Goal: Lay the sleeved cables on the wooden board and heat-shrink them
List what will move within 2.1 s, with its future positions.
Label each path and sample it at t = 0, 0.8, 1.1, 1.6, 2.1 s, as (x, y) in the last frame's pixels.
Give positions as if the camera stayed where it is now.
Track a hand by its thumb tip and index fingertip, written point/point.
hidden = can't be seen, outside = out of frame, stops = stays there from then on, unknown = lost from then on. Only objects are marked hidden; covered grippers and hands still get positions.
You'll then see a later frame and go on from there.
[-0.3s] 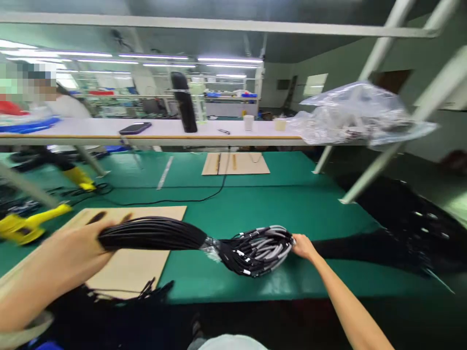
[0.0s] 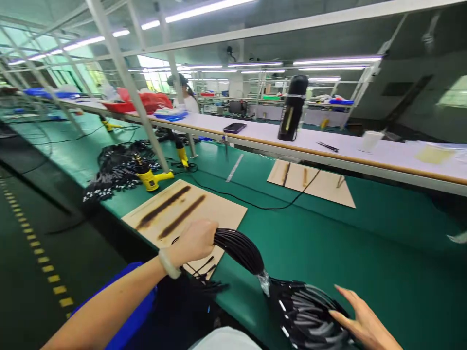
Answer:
bundle of black cables with grey sleeves: (281, 297) (232, 246) (227, 228) (229, 240) (249, 265)
clear plastic wrap strip: (264, 283) hidden hidden hidden (240, 256)
left hand: (209, 240)/(213, 239) (205, 252)/(209, 246) (192, 217)/(196, 218) (196, 221)/(200, 220) (197, 222)/(203, 221)
right hand: (333, 307)/(328, 286) (237, 249)/(232, 241) (228, 236)/(233, 232) (235, 254)/(238, 235) (256, 273)/(269, 260)

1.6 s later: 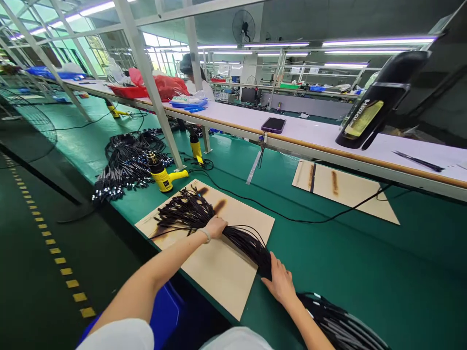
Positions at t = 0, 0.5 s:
bundle of black cables with grey sleeves: (259, 258) (287, 293)
right hand: (268, 276)/(269, 253) (298, 306)/(314, 292)

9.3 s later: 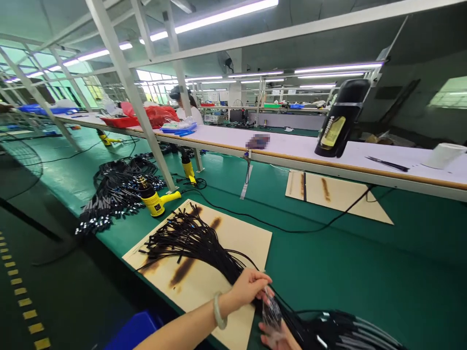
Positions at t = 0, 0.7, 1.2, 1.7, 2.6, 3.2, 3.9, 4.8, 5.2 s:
bundle of black cables with grey sleeves: hidden (333, 320) (333, 320) (333, 320) (333, 320) (333, 320) (311, 318) (318, 312) (321, 314)
clear plastic wrap strip: (271, 316) (332, 270) outside hidden hidden hidden hidden hidden hidden
left hand: (274, 278)/(274, 282) (332, 262)/(335, 256) (450, 170)/(445, 170) (420, 159)/(411, 166) (430, 161)/(430, 149) (417, 330)/(404, 314) outside/(368, 328) outside/(379, 348) outside

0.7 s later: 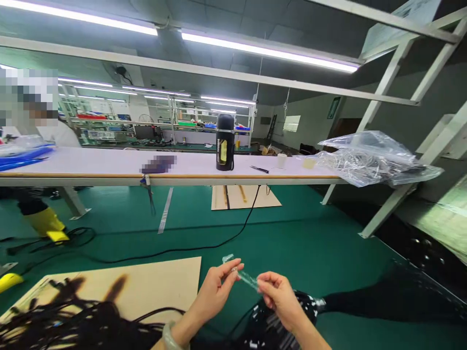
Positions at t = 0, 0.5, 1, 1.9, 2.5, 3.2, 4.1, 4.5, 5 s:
bundle of black cables with grey sleeves: (263, 326) (263, 326) (263, 326) (263, 326) (263, 326) (252, 328) (257, 315) (260, 316) (259, 329)
clear plastic wrap strip: (244, 275) (297, 176) hidden hidden hidden hidden hidden hidden hidden
left hand: (240, 270)/(245, 260) (281, 174)/(281, 173) (274, 168)/(273, 172) (277, 169)/(276, 161) (303, 279)/(297, 272) (288, 326)/(285, 301) (301, 327)/(292, 312) (286, 332)/(283, 327) outside
right hand: (257, 280)/(257, 281) (312, 176)/(311, 179) (288, 162)/(284, 154) (298, 171)/(300, 156) (341, 298)/(344, 310) (306, 267)/(313, 278) (308, 271)/(310, 279) stops

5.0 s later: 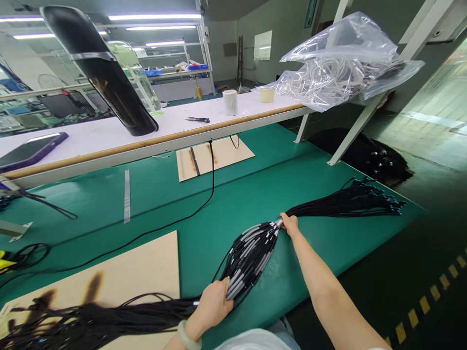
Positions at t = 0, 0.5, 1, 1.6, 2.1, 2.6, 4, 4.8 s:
bundle of black cables with grey sleeves: (243, 264) (238, 271) (235, 283) (244, 288) (245, 288) (247, 274) (250, 267) (241, 287)
left hand: (226, 300)/(229, 295) (199, 323)/(200, 318) (205, 328)/(209, 321) (219, 348)/(226, 336) outside/(225, 344) (256, 285)/(258, 270) (257, 278)/(256, 265) (209, 326)/(217, 311)
right hand: (280, 213)/(281, 218) (281, 214)/(281, 218) (262, 266)/(249, 249) (268, 311)/(260, 310) (265, 314)/(263, 312) (267, 311)/(263, 310) (278, 220)/(290, 221) (281, 222)/(295, 223)

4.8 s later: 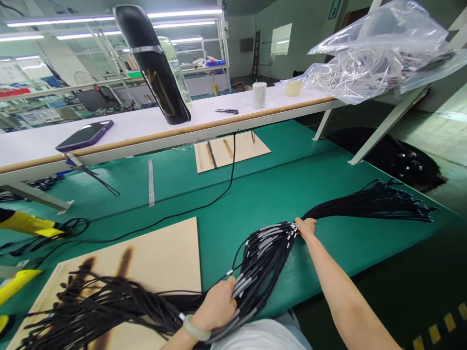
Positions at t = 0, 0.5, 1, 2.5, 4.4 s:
bundle of black cables with grey sleeves: (255, 272) (259, 274) (257, 274) (269, 265) (257, 287)
left hand: (228, 301)/(234, 290) (234, 318)/(243, 302) (248, 312)/(248, 303) (262, 242)/(262, 236) (226, 314)/(233, 299)
right hand: (296, 218)/(310, 219) (296, 216)/(301, 218) (267, 272)/(268, 276) (294, 217)/(308, 217) (295, 243)/(302, 247)

